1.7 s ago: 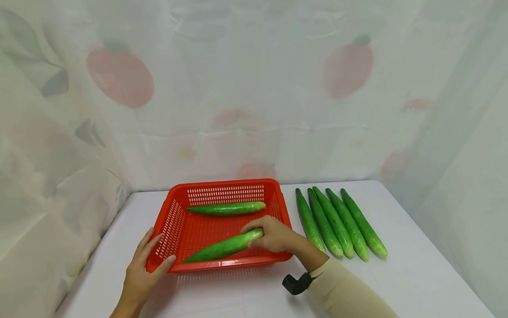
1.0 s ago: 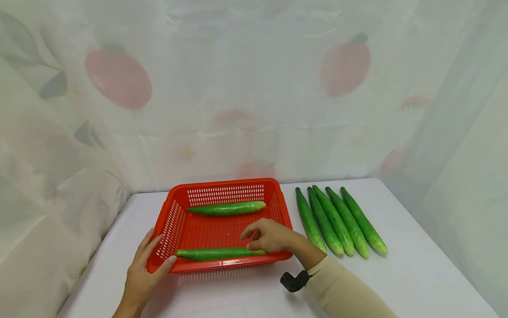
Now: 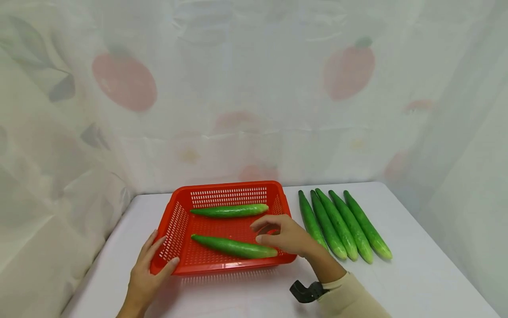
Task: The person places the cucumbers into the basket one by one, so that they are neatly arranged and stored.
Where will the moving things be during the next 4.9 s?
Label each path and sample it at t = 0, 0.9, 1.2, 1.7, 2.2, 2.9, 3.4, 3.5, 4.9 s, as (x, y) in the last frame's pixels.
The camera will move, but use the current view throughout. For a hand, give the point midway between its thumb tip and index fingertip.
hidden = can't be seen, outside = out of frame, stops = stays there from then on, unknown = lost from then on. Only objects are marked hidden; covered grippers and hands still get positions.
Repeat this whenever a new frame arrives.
right hand: (248, 236) (279, 225) (291, 226) (315, 223) (337, 219) (361, 214) (371, 214) (373, 214) (372, 229)

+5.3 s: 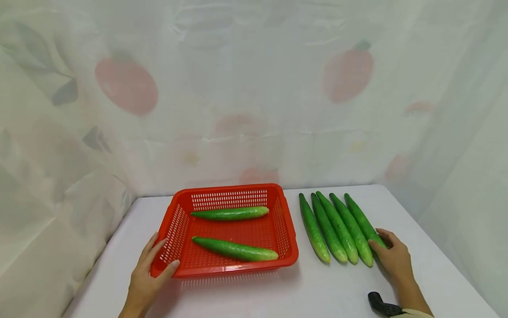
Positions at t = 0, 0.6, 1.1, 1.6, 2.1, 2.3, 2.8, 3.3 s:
green cucumber: (367, 228) (371, 224) (372, 217) (363, 206) (349, 201) (342, 198) (316, 193) (290, 194)
right hand: (370, 236) (379, 234) (379, 228) (378, 223) (368, 215) (362, 212) (337, 204) (314, 203)

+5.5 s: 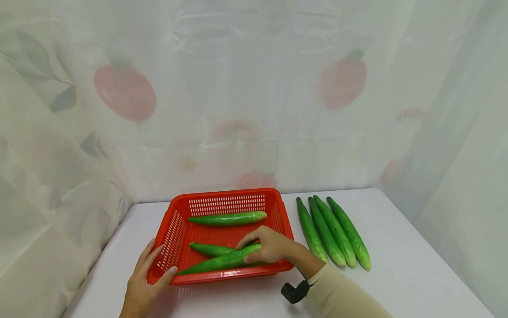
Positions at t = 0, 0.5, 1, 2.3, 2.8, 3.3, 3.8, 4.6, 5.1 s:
right hand: (234, 257) (236, 261) (235, 259) (246, 242) (271, 236) (297, 231) (318, 228) (351, 219) (361, 217)

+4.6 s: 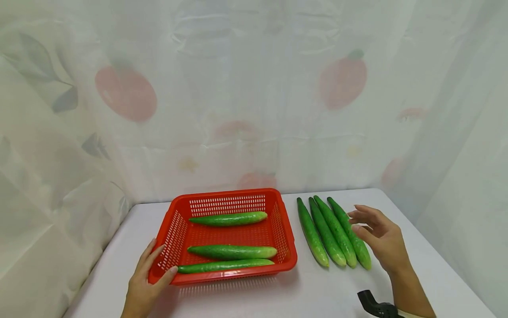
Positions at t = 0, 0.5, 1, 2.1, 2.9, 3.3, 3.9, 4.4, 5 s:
green cucumber: (351, 232) (351, 232) (351, 232) (351, 232) (351, 229) (352, 229) (357, 222) (359, 218) (356, 211)
right hand: (351, 219) (361, 217) (363, 219) (355, 233) (357, 237) (360, 239) (367, 234) (369, 231) (368, 223)

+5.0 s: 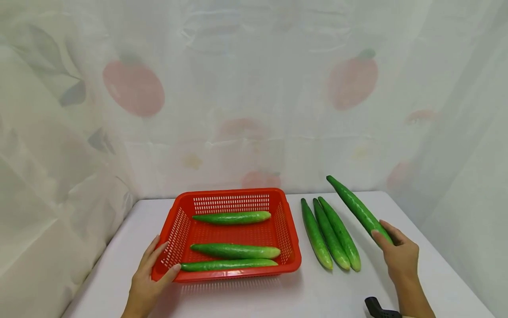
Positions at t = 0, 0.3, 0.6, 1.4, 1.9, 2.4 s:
green cucumber: (363, 214) (360, 207) (352, 201) (320, 194) (295, 197) (273, 203)
right hand: (374, 227) (372, 219) (368, 215) (340, 206) (315, 206) (294, 208)

